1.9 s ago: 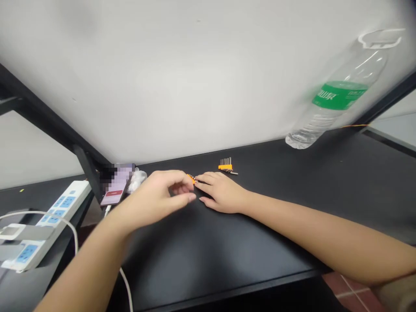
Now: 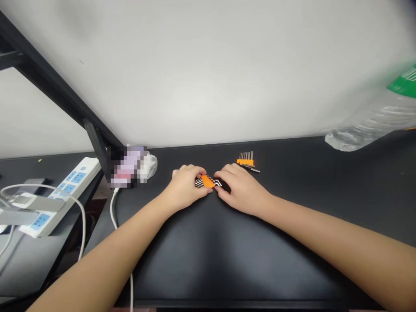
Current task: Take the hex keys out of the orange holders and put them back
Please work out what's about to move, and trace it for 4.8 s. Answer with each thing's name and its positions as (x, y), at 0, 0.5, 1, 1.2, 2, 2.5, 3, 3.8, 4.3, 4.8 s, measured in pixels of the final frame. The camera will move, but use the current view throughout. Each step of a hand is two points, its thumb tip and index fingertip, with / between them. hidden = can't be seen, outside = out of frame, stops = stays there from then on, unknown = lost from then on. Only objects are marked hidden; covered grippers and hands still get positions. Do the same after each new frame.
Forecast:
largest silver hex key: (212, 185) (219, 185) (223, 198) (227, 196) stops
large silver hex key: hidden (219, 183) (222, 197) (223, 197) (226, 197) stops
medium silver hex key: hidden hidden hidden hidden (214, 189) (225, 191) stops
medium silver hex key: hidden hidden hidden hidden (217, 180) (226, 177) (227, 176) (234, 182) (231, 188) (231, 188)
left hand: (210, 191)/(207, 177) (206, 193)/(206, 182) (206, 193)/(206, 178) (210, 192)/(211, 174) (213, 194)/(210, 187) (208, 193)/(210, 181) (208, 192)/(209, 181) (208, 193)/(210, 181) (208, 193)/(210, 181) (208, 189)/(212, 174)
right hand: (220, 188)/(216, 185) (232, 185)/(231, 185) (228, 189)/(232, 188) (216, 189)/(216, 183) (226, 178)/(228, 182) (241, 177)/(240, 179) (240, 179)/(238, 179) (248, 184)/(251, 187) (241, 183)/(239, 184) (235, 174)/(230, 176)

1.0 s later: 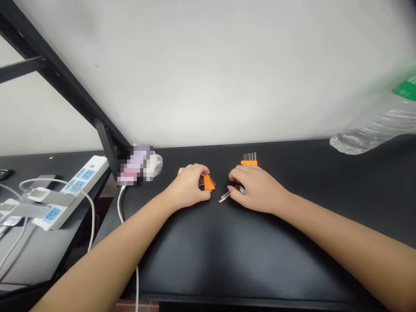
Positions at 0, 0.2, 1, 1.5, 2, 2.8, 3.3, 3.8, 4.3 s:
medium silver hex key: hidden hidden (220, 185) (230, 187) stops
medium silver hex key: hidden hidden (221, 179) (230, 177) (231, 176) (238, 181) (235, 187) stops
left hand: (210, 191)/(210, 177) (214, 190)/(215, 173) (217, 192)/(214, 185) (212, 191)/(214, 180) (211, 191)/(213, 180) (212, 191)/(214, 180) (212, 191)/(214, 180) (211, 188)/(216, 173) (211, 188)/(216, 174)
right hand: (232, 188)/(236, 187) (220, 188)/(220, 182) (230, 178)/(231, 182) (245, 177)/(244, 179) (244, 179)/(242, 178) (252, 184)/(254, 187) (244, 183)/(242, 184) (238, 174)/(234, 176) (245, 193)/(244, 192)

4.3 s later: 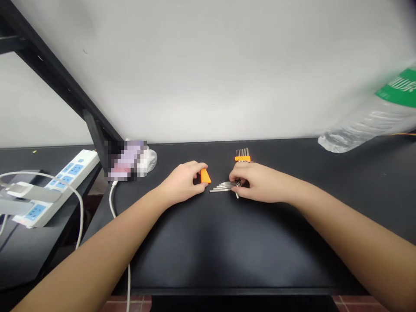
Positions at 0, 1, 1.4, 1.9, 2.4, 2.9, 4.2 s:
orange hex key holder: (205, 176) (218, 179) (214, 179) (208, 175) (206, 170) (203, 164) (213, 171)
largest silver hex key: (223, 190) (223, 190) (223, 190) (223, 190) (223, 190) (224, 194) (219, 179)
thinnest silver hex key: (222, 168) (222, 169) (223, 170) (232, 177) hidden hidden hidden
left hand: (205, 184)/(210, 170) (217, 191)/(224, 171) (213, 189)/(218, 170) (209, 185)/(213, 167) (209, 180)/(211, 162) (206, 175)/(204, 157) (216, 180)/(215, 163)
right hand: (238, 188)/(237, 188) (225, 174)/(222, 179) (236, 173)/(235, 177) (253, 179)/(257, 183) (246, 178)/(238, 184) (237, 196)/(238, 201) (223, 176)/(220, 172)

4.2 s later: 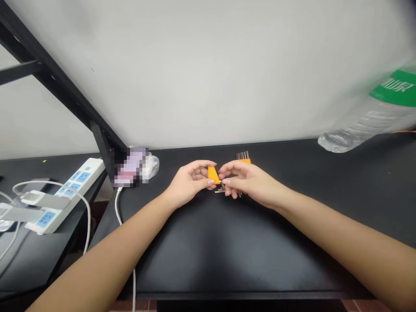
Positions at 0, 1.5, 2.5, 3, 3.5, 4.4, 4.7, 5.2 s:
orange hex key holder: (213, 175) (208, 172) (213, 180) (211, 177) (213, 179) (210, 180) (206, 176) (205, 177)
largest silver hex key: (219, 183) (215, 177) (219, 188) hidden hidden hidden (213, 185) (211, 189)
large silver hex key: (220, 192) (228, 189) (228, 183) (219, 178) (221, 182) (214, 184) (212, 182) (211, 186)
left hand: (217, 183)/(215, 167) (210, 176)/(210, 161) (215, 184)/(216, 172) (215, 179)/(213, 169) (216, 180)/(215, 171) (210, 185)/(213, 168) stops
right hand: (223, 180)/(220, 176) (240, 190)/(240, 194) (233, 182)/(232, 185) (219, 183)/(227, 185) (220, 187)/(224, 191) (212, 193)/(203, 188) (234, 184)/(232, 184) (240, 189)/(243, 191)

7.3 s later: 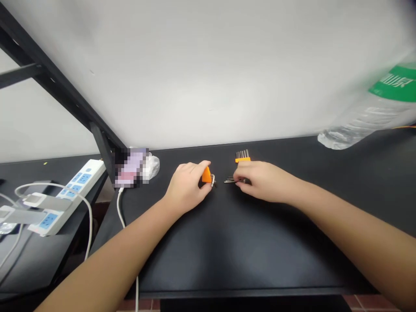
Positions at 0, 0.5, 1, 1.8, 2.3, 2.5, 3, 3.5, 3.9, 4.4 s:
medium silver hex key: (229, 182) (233, 183) (222, 180) (222, 175) (217, 174) (214, 177) (212, 176) (209, 175) hidden hidden
small silver hex key: hidden (231, 176) hidden hidden hidden hidden hidden (233, 178) (226, 172) (220, 178)
right hand: (241, 184)/(240, 186) (246, 183)/(245, 186) (233, 186)/(234, 186) (232, 177)/(234, 179) (219, 175)/(222, 185) (227, 182)/(221, 179) (234, 185)/(234, 190) (244, 181)/(247, 184) (239, 180)/(239, 182) (231, 185)/(229, 185)

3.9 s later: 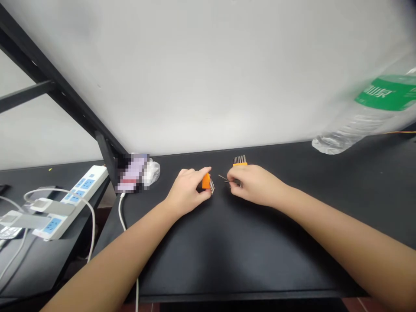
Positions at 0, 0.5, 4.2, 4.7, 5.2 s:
orange hex key holder: (206, 181) (208, 185) (213, 183) (216, 182) (210, 186)
left hand: (208, 190)/(212, 171) (209, 192)/(214, 174) (217, 194)/(222, 177) (218, 193)/(223, 174) (210, 194)/(217, 175)
right hand: (236, 185)/(236, 187) (229, 190)/(226, 189) unknown

